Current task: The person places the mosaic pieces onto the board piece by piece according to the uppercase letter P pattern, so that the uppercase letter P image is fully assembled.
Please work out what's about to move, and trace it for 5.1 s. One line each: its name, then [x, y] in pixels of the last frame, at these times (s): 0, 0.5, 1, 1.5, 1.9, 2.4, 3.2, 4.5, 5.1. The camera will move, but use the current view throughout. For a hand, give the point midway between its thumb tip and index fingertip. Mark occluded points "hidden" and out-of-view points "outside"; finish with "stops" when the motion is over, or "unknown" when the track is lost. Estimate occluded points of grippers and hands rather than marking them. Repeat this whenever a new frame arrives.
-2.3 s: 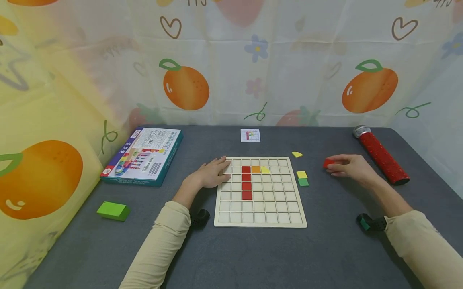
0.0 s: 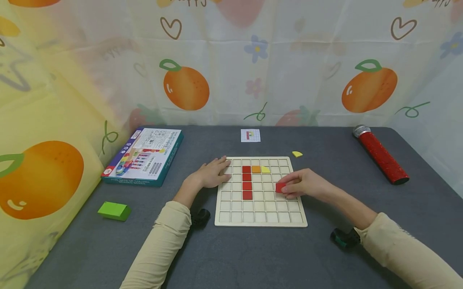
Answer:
red square tile: [280, 187] [271, 193] [262, 198] [256, 202] [253, 204] [251, 205] stops
right hand: [275, 187] [266, 192] [257, 197] [251, 200] [248, 202] [246, 203] [245, 203] [245, 200] [259, 185]

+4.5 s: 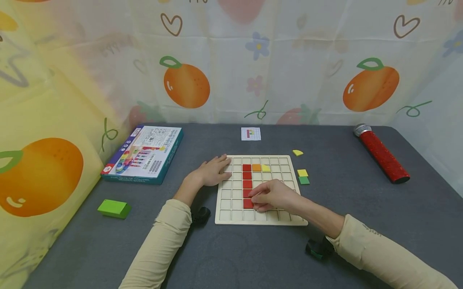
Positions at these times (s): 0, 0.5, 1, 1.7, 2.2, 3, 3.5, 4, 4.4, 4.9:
right hand: [246, 198] [259, 183] [278, 170] [300, 164] [303, 167] [298, 169] [296, 178] [294, 180] [295, 182] [295, 176]

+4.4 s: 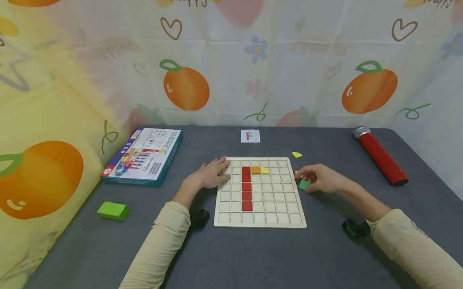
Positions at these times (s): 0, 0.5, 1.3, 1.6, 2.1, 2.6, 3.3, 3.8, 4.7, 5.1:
green square tile: [304, 185] [301, 178] [284, 178] [275, 182] [268, 184] [264, 185] [258, 185] stops
right hand: [294, 184] [294, 178] [280, 176] [273, 179] [265, 181] [261, 182] [255, 183] [254, 182] [264, 170] [279, 157]

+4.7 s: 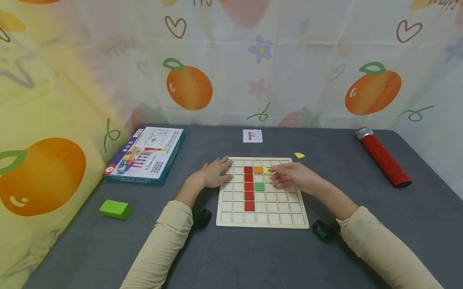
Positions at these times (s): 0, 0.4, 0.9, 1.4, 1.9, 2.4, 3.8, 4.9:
right hand: [267, 170] [281, 157] [294, 146] [300, 143] [300, 142] [293, 150] [292, 154] [294, 157]

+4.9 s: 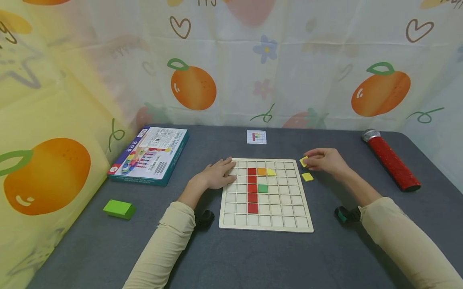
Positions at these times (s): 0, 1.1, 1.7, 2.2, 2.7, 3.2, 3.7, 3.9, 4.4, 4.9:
yellow quarter-circle tile: [304, 161] [290, 177] [281, 186] [274, 187] stops
right hand: [299, 159] [287, 174] [276, 182] [271, 184] [271, 184] [270, 184] [270, 182] [272, 180] [282, 168] [294, 157]

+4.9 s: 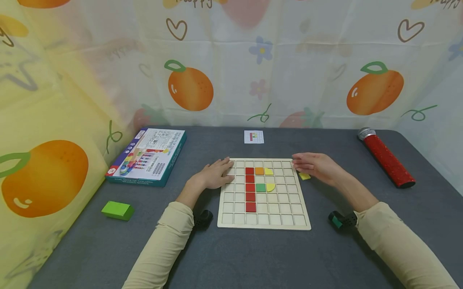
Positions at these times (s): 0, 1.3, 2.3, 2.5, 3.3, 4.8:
yellow square tile: [305, 176] [304, 177] [306, 176] [307, 177] [304, 171] [277, 172]
right hand: [291, 156] [296, 167] [297, 176] [297, 176] [298, 169] [275, 169]

